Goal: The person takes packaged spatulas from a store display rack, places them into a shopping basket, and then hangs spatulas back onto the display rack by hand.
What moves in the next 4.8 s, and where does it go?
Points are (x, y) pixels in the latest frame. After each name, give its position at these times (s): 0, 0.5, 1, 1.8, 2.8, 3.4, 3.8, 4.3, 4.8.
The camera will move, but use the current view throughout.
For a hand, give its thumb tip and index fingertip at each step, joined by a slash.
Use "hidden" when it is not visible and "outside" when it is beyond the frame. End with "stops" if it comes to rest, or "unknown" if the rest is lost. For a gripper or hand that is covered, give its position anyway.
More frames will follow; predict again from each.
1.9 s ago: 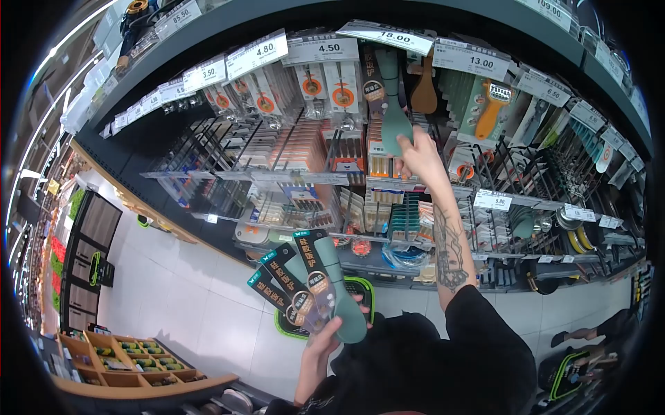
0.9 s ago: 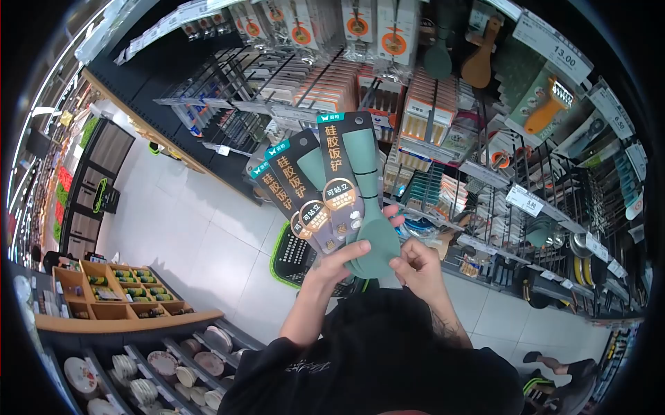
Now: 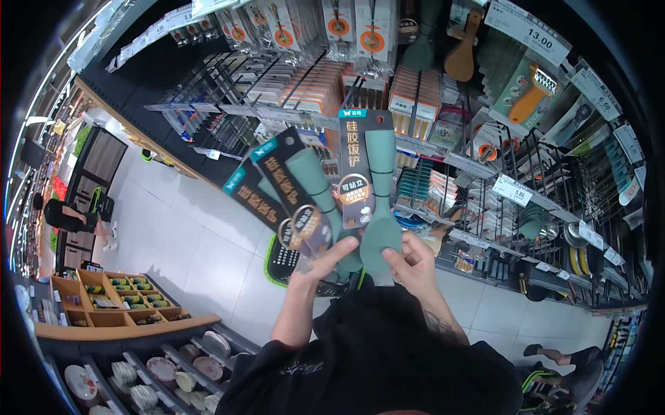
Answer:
green packaged spatula: (372, 190) (342, 213) (339, 204) (427, 70) (418, 42) (414, 36) (417, 37) (423, 38) (429, 40)
green packaged spatula: (304, 192) (244, 182) (228, 180) (300, 207) (329, 225) (304, 230) (284, 234) (272, 224) (340, 171)
green packaged spatula: (266, 203) (216, 196) (204, 205) (276, 216) (303, 221) (296, 223) (284, 222) (266, 209) (286, 176)
left hand: (357, 236)/(348, 207) (321, 214)/(310, 182) (300, 204)/(280, 180) (350, 248)/(341, 225) (363, 257)/(364, 234) (349, 252)/(351, 224) (336, 249)/(344, 223) (318, 232)/(337, 204) (358, 205)/(363, 180)
right hand: (383, 254)/(387, 250) (379, 259)/(377, 252) (378, 255)/(371, 243) (450, 147)/(448, 134) (419, 76)/(428, 80) (433, 27)/(421, 11) (424, 13)/(434, 3) (438, 50)/(445, 42) (373, 237)/(383, 224)

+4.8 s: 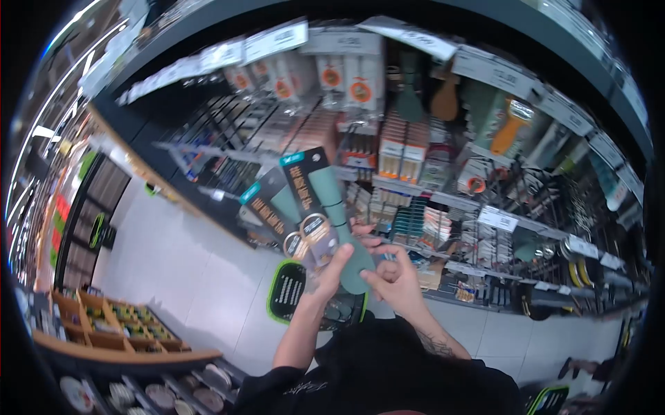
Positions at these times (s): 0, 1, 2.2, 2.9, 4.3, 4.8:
green packaged spatula: (330, 216) (415, 127) (400, 98) (409, 80) hidden hidden
green packaged spatula: (286, 220) (312, 233) (341, 228) (391, 176) (397, 105) (397, 87)
left hand: (349, 244)/(355, 222) (359, 254)/(354, 238) (369, 257)/(380, 232) (418, 214)/(427, 191) (407, 102)/(393, 90) (403, 92)/(393, 84)
right hand: (365, 273)/(374, 261) (443, 195)/(439, 183) (407, 126)/(416, 131) (409, 244)/(407, 240) (405, 161)/(411, 154) (390, 236)/(389, 229)

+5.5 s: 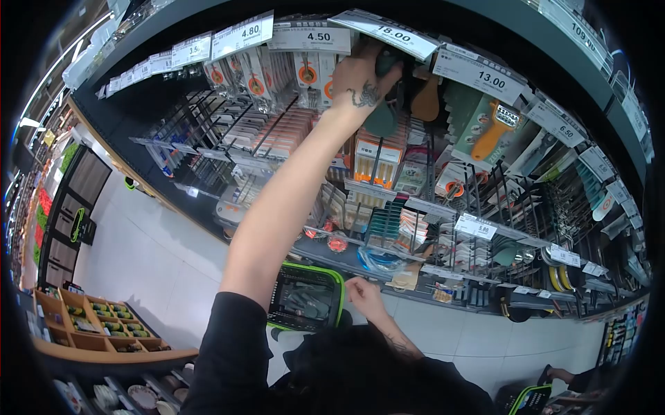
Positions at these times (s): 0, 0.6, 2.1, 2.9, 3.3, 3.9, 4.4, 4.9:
green packaged spatula: (382, 88) (396, 100) stops
bunch of green packaged spatulas: hidden hidden (305, 302) (305, 302) (303, 304) (300, 304) (295, 302) (290, 301)
left hand: (399, 68)/(384, 43) (314, 215)/(313, 196) (318, 400)/(325, 402) (290, 337)/(283, 337) (291, 337)/(286, 337) (290, 333)/(286, 333) stops
right hand: (348, 285)/(347, 285) (361, 310)/(361, 310) (324, 321)/(327, 322) (322, 294)/(322, 290) (312, 313)/(314, 309) (301, 311)/(313, 307) (293, 309)/(302, 310) (291, 307)/(293, 304)

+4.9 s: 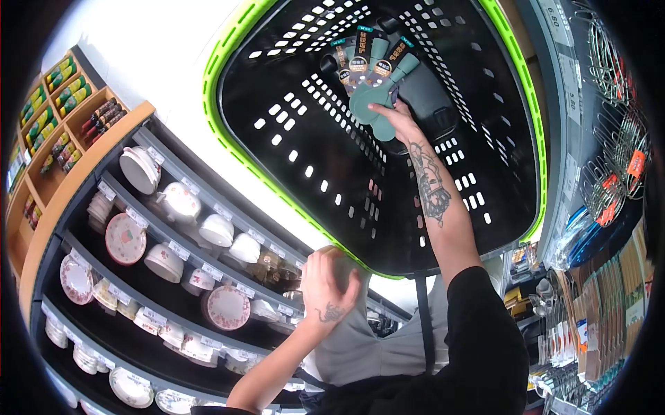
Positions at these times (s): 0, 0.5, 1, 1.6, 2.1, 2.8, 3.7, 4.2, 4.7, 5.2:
bunch of green packaged spatulas: (371, 79) (376, 89) (389, 252) hidden hidden hidden hidden hidden hidden outside
left hand: (350, 272)/(340, 254) (348, 279)/(336, 262) (334, 318)/(317, 291) unknown
right hand: (369, 106)/(376, 94) (375, 118)/(374, 109) (391, 349)/(389, 305) unknown

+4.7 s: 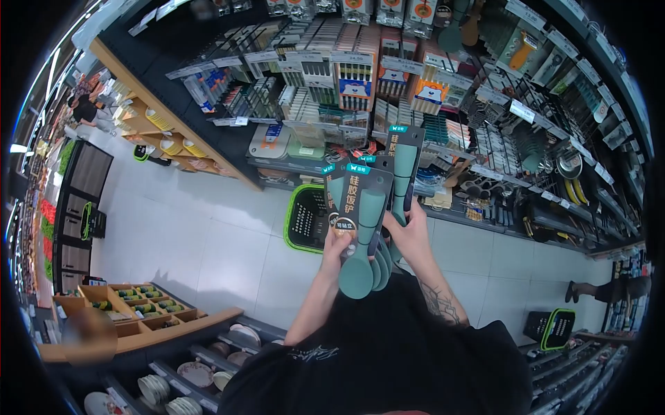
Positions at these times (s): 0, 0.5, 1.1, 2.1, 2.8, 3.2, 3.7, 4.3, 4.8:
green packaged spatula: (401, 185) (442, 195) (480, 45) (448, 19) (453, 23) stops
green packaged spatula: (363, 223) (371, 234) (415, 191) (401, 162) (375, 152) (392, 132) (398, 135) (399, 140) (425, 134)
bunch of green packaged spatulas: (363, 224) (385, 236) (422, 183) (410, 154) (382, 143) (356, 131) (358, 132) (349, 132) (352, 137)
left hand: (346, 231)/(358, 222) (358, 237)/(379, 237) (404, 197)/(422, 186) (390, 174)/(408, 161) (364, 161)/(379, 149) (385, 146)/(372, 140) (389, 144)/(377, 139) (361, 149)/(366, 143) (345, 153)/(351, 142)
right hand: (379, 213)/(386, 195) (429, 213)/(433, 197) (490, 64)/(484, 56) (446, 31)/(454, 36) (453, 44)/(462, 46) (414, 164)/(418, 142) (412, 174)/(424, 152) (424, 186)/(427, 160) (460, 165)/(448, 155)

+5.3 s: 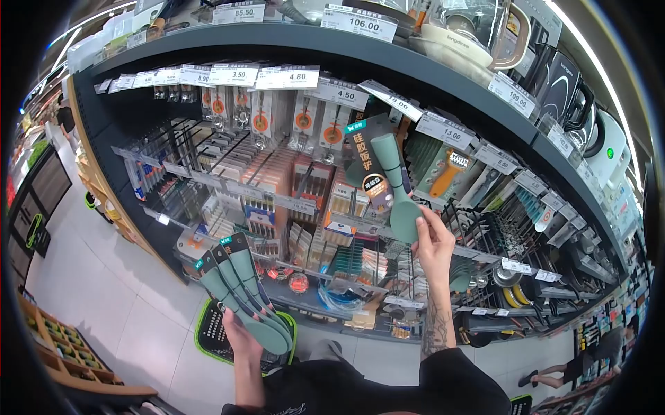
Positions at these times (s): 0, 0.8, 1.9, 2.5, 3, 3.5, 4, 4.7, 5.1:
green packaged spatula: (384, 178) (370, 148) (358, 145) (363, 143) (364, 147) (364, 147) (364, 147) (364, 147) hidden
green packaged spatula: (226, 296) (262, 307) (266, 312) (265, 314) (253, 301) (253, 273) (264, 270) (334, 215) (381, 180)
bunch of green packaged spatulas: (241, 292) (276, 301) (282, 306) (280, 306) (269, 286) (265, 249) (273, 244) (273, 264) (280, 267)
left hand: (225, 307)/(242, 296) (253, 309)/(274, 303) (258, 318)/(282, 307) (256, 314)/(282, 302) (242, 298)/(269, 286) (264, 276)/(253, 268) (273, 271)/(245, 260) (252, 274)/(250, 256) (266, 273)/(258, 256)
right hand: (420, 220)/(419, 208) (378, 175)/(375, 169) (355, 130)/(377, 116) (362, 139)/(382, 115) (342, 223)/(350, 212) (301, 314)/(311, 297) (309, 309)/(318, 291) (364, 268)/(371, 262) (401, 232)/(407, 230)

